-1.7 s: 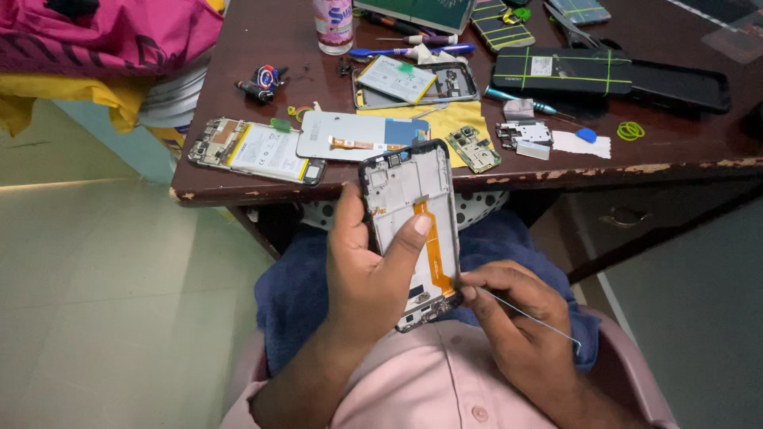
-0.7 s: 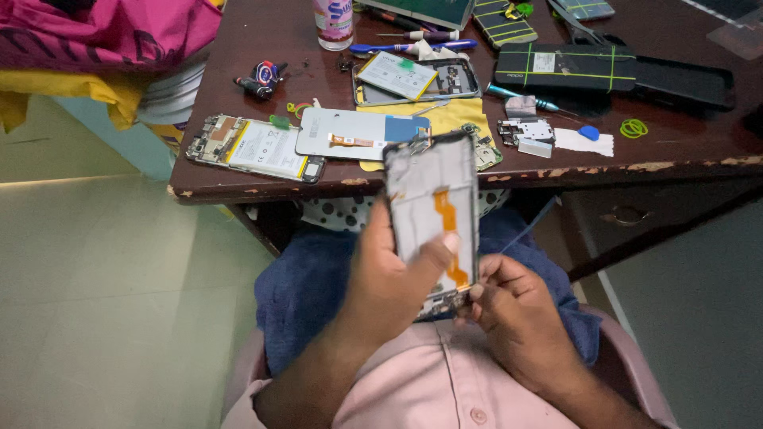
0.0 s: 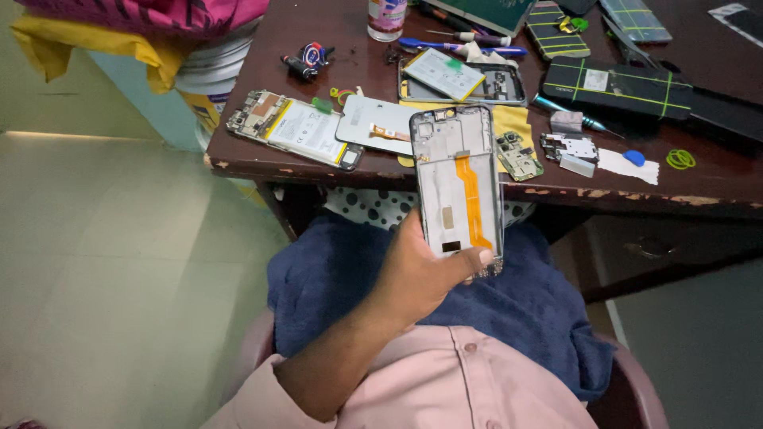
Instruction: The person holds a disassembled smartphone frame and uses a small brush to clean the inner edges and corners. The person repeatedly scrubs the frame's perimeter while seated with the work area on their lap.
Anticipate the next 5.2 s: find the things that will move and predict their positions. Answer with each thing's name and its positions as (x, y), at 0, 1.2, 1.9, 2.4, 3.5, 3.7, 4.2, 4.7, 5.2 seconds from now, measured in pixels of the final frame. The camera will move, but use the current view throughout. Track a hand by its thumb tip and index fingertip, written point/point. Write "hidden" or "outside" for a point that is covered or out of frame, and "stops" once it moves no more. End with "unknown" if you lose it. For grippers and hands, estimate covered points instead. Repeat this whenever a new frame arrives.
smartphone frame with orange flex cable: (457, 191) (313, 131) (323, 132) (345, 143) (299, 178) (301, 151) (282, 158) (410, 233) (474, 334)
left hand: (487, 254)/(474, 209) (346, 157)/(334, 127) (320, 160)/(325, 124) (328, 169)/(360, 111) (231, 159)/(327, 147) (269, 134)/(292, 138) (223, 138)/(258, 93) (353, 164)/(442, 162) (450, 263)/(517, 316)
right hand: (513, 308)/(526, 274) (507, 257)/(538, 207) (538, 111)/(529, 102) (679, 127)/(666, 118) (626, 164)/(629, 146) (639, 158)/(644, 139) (659, 152)/(663, 148) (543, 98)/(538, 81) (549, 84)/(541, 53)

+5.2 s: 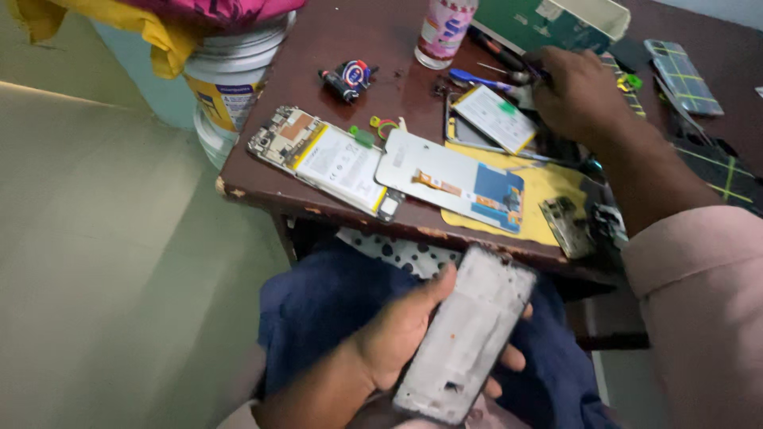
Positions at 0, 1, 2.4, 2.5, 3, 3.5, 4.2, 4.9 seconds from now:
smartphone frame with orange flex cable: (465, 335) (454, 364) (450, 336) (449, 336) (447, 339) (449, 350) (445, 351) (446, 359)
black and copper precision tool: (502, 52) hidden (560, 306) (559, 306) (560, 315) (575, 336) (572, 346) (575, 335)
left hand: (442, 264)/(508, 317) (434, 286)/(495, 294) (447, 242)/(502, 255) (447, 242)/(501, 256) (448, 245)/(501, 260) (452, 256)/(507, 274) (454, 258)/(508, 275) (457, 267)/(509, 284)
right hand: (540, 90)/(532, 60) (570, 36)/(587, 37) (531, 300)/(552, 296) (530, 299)/(552, 294) (528, 305)/(558, 297) (534, 326)/(570, 309) (531, 335)/(538, 305) (523, 315)/(534, 291)

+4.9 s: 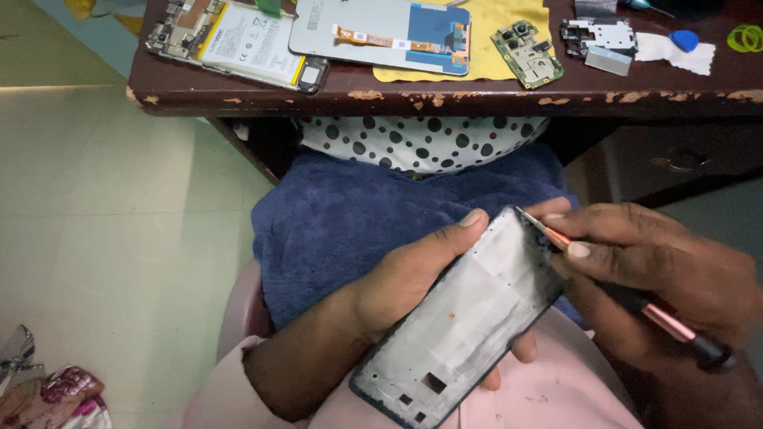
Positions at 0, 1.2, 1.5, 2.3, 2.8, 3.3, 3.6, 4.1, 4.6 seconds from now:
black and copper precision tool: (626, 294) (628, 287) (629, 283) (622, 299) (611, 302) (612, 288) (597, 301) (612, 284) (606, 295)
left hand: (468, 212)/(535, 228) (474, 210)/(539, 234) (476, 213)/(541, 277) (471, 214)/(532, 227) (464, 205)/(530, 220) (464, 212)/(533, 251) (466, 211)/(529, 222) (465, 211)/(535, 221) (464, 211)/(537, 219)
right hand: (553, 266)/(569, 237) (553, 254)/(574, 241) (551, 263)/(574, 245) (544, 255)/(565, 242) (541, 250)/(565, 248) (534, 249)/(564, 240) (532, 251)/(557, 248) stops

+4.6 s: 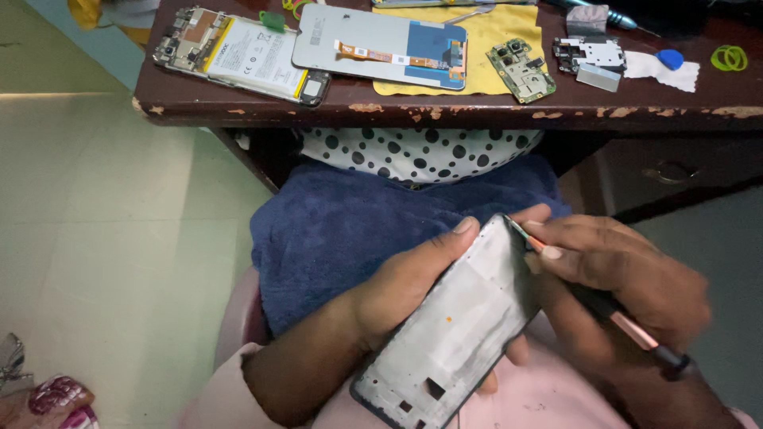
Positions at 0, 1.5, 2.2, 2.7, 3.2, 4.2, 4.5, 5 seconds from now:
black and copper precision tool: (596, 299) (593, 304) (585, 302) (585, 300) (588, 293) (597, 289) (592, 298) (604, 284)
left hand: (460, 217)/(530, 226) (460, 218)/(522, 228) (459, 219)/(523, 231) (460, 217)/(522, 229) (462, 218)/(522, 229) (457, 220)/(524, 254) (460, 222)/(523, 239) (463, 225)/(523, 294)

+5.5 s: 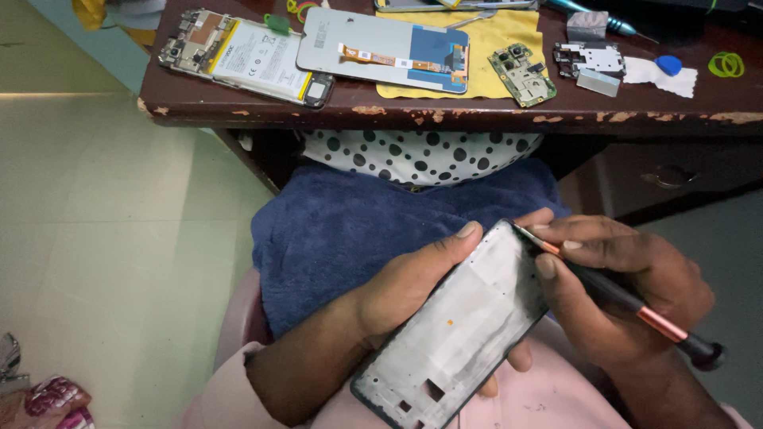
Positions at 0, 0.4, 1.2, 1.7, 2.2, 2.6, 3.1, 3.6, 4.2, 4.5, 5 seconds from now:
black and copper precision tool: (614, 294) (601, 298) (613, 284) (608, 273) (580, 273) (562, 271) (553, 270) (554, 268) (630, 289) (684, 267) (600, 294)
left hand: (468, 221)/(530, 236) (466, 224)/(527, 261) (467, 225)/(518, 304) (465, 223)/(519, 302) (468, 226)/(520, 307) (469, 227)/(527, 306) (476, 230)/(529, 307) (473, 230)/(524, 303) (467, 230)/(531, 299) (469, 225)/(528, 237) (469, 220)/(526, 235)
right hand: (541, 251)/(573, 247) (528, 253)/(558, 247) (538, 249)/(560, 246) (532, 256)/(550, 240) (525, 243)/(518, 211) (530, 244)/(510, 208) (519, 252)/(519, 219) (519, 256)/(525, 225) (575, 234)/(572, 239) (661, 220)/(625, 217) (546, 276)/(573, 255)

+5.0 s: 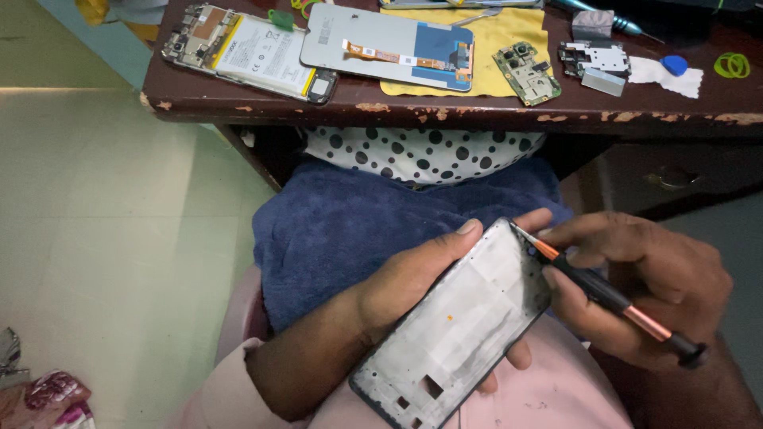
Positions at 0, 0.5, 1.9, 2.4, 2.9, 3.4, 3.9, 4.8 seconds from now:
black and copper precision tool: (604, 293) (587, 304) (619, 284) (615, 274) (611, 278) (626, 245) (600, 246) (499, 325)
left hand: (472, 218)/(529, 234) (469, 221)/(529, 235) (472, 220)/(533, 245) (473, 225)/(520, 313) (471, 225)/(520, 306) (476, 222)/(539, 309) (483, 231)/(539, 298) (500, 230)/(550, 260)
right hand: (550, 275)/(577, 254) (530, 275)/(567, 262) (551, 252)/(594, 254) (554, 256)/(574, 244) (550, 250)/(583, 249) (568, 265)/(574, 239) (549, 283)/(565, 254) (452, 350)/(469, 323)

